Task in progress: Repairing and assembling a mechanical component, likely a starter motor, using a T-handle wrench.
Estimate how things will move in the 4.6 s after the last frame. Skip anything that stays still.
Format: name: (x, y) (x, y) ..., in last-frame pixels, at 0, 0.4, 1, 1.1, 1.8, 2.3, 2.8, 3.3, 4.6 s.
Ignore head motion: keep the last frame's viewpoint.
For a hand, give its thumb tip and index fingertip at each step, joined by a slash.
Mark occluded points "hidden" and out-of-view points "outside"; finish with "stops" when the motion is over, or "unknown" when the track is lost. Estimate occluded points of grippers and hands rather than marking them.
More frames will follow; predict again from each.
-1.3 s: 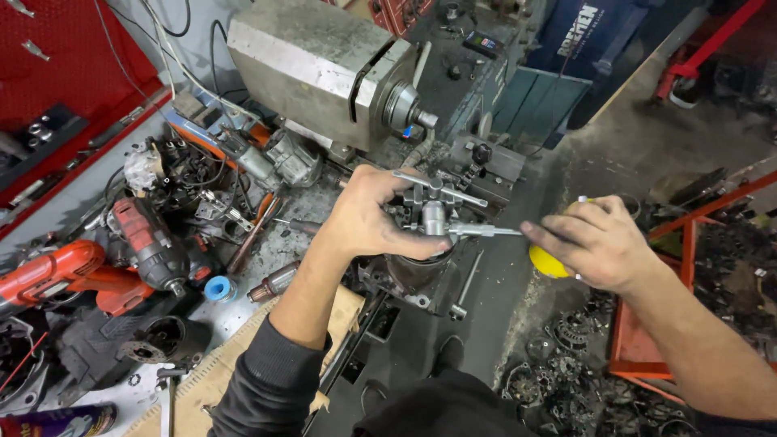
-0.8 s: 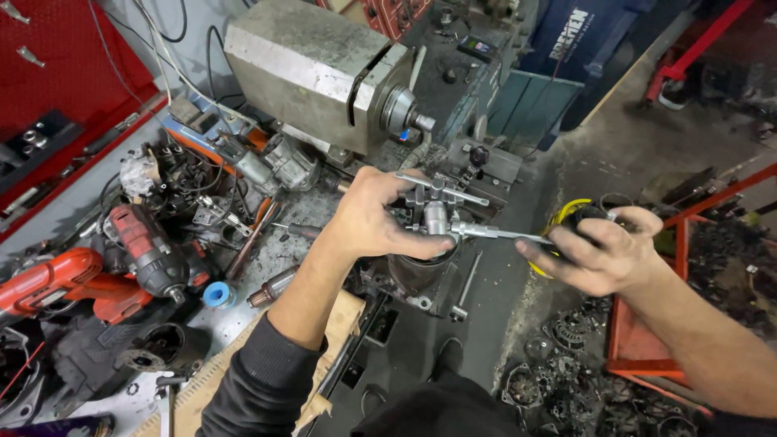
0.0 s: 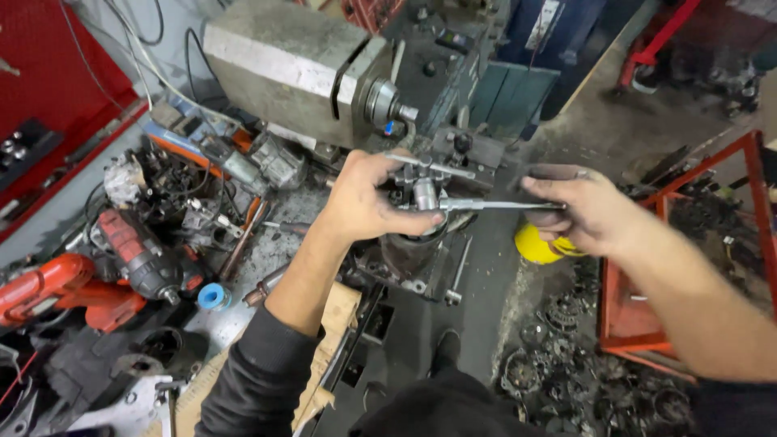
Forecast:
T-handle socket wrench: (507, 205) (508, 203) (512, 207) (509, 207) (507, 211) (504, 198) (503, 196) (510, 184) (505, 177)
left hand: (439, 214)/(418, 185) (433, 217)/(420, 176) (433, 219)/(418, 182) (434, 218)/(416, 183) (437, 217)/(422, 185) (433, 215)/(422, 181) (442, 210)/(427, 178) (445, 215)/(430, 170) (465, 207)/(434, 177)
right hand: (538, 205)/(520, 174) (572, 189)/(555, 178) (589, 223)/(562, 184) (578, 225)/(558, 185) (564, 246)/(558, 210) (563, 218)/(552, 187) (557, 183)/(559, 197) (564, 183)/(556, 176) (525, 178)/(518, 179)

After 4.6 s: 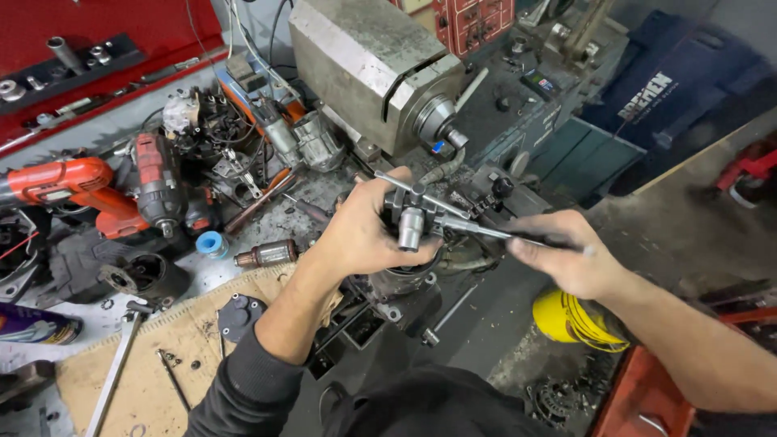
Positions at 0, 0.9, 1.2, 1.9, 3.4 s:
T-handle socket wrench: (495, 233) (494, 228) (491, 238) (502, 231) (473, 251)
metal puller tool with crossbar and socket: (413, 216) (395, 223) stops
left hand: (431, 249)/(413, 208) (407, 274)/(430, 221) (405, 272)/(415, 227) (418, 257)/(411, 243) (404, 244)/(405, 238)
right hand: (515, 242)/(507, 240) (541, 236)/(536, 218) (546, 231)/(539, 250) (548, 228)/(536, 209) (499, 255)/(495, 245)

